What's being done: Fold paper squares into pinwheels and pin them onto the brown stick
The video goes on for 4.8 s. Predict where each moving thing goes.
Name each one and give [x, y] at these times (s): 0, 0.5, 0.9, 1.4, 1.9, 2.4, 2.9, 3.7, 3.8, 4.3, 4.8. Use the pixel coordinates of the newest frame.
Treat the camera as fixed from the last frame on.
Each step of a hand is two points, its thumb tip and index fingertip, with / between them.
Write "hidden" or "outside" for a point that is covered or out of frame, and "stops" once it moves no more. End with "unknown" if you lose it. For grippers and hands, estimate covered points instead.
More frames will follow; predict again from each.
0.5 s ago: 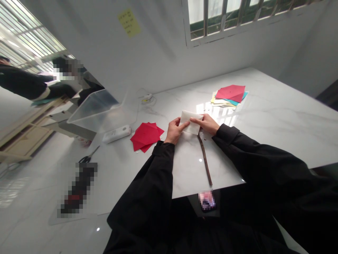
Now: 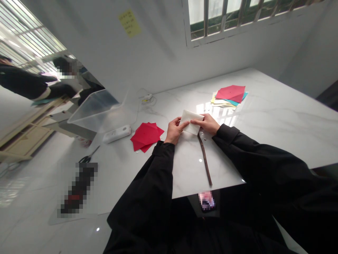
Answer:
right hand: [190, 121]/[191, 122] [190, 121]/[190, 120] [189, 121]/[190, 121] [190, 120]/[192, 123] [189, 123]/[191, 124] [190, 122]/[191, 124] [190, 122]/[190, 122] [208, 105]/[207, 107] [213, 107]/[211, 106] [208, 110]/[208, 110] unknown

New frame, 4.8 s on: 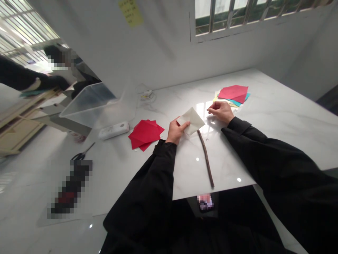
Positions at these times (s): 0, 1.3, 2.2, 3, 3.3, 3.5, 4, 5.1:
cream folded paper pinwheel: [192, 121] [191, 121] [189, 122] [190, 120] [190, 121] [190, 121] [191, 121] [208, 104]
small metal pin: hidden [196, 117] [192, 123] hidden hidden hidden hidden hidden

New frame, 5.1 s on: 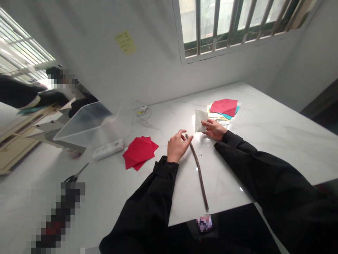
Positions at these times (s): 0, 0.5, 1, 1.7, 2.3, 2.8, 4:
cream folded paper pinwheel: [201, 121] [197, 130] [195, 133] [195, 134] [195, 133] [195, 133] [195, 128]
brown stick: [199, 171] [174, 158] [176, 161] stops
left hand: [191, 136]/[187, 133] [185, 134]/[184, 131] [189, 138]/[189, 133] [189, 139]/[190, 133] [189, 139]/[190, 133] [189, 139]/[190, 133] [187, 145]/[187, 139]
right hand: [201, 122]/[200, 120] [197, 131]/[194, 129] [195, 134]/[195, 132] [194, 135]/[194, 133] [193, 134]/[194, 133] [193, 135]/[194, 133] [195, 129]/[196, 122]

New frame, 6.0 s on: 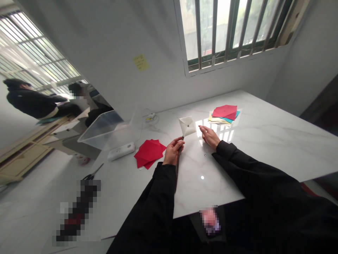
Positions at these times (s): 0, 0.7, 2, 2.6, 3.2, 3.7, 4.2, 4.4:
right hand: [199, 126]/[196, 135] [199, 126]/[197, 133] [208, 128]/[204, 118] [208, 131]/[206, 135] [206, 135]/[205, 140] [208, 132]/[204, 126] [205, 138]/[203, 142] [205, 136]/[203, 139]

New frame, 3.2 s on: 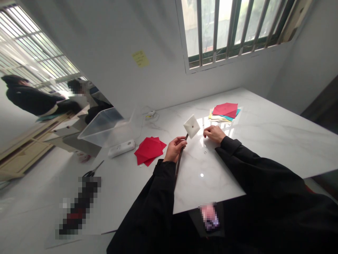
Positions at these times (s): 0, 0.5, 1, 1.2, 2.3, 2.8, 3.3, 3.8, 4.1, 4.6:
right hand: [206, 133]/[205, 138] [207, 130]/[204, 124] [204, 135]/[203, 140] [205, 134]/[203, 137] [206, 132]/[202, 124] [209, 133]/[207, 137] [209, 130]/[205, 126] [206, 134]/[204, 139] [207, 132]/[203, 133] [210, 134]/[208, 137]

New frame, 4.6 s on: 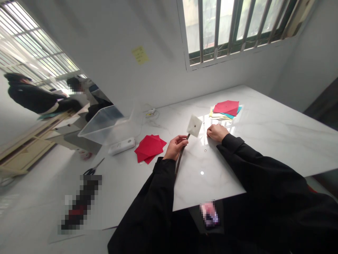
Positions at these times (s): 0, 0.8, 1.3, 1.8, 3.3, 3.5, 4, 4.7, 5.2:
right hand: [210, 132]/[208, 135] [209, 131]/[205, 127] [209, 129]/[204, 119] [209, 133]/[207, 136] [208, 129]/[206, 113] [209, 131]/[203, 127] [208, 133]/[206, 135] [207, 134]/[205, 138] [209, 129]/[204, 120]

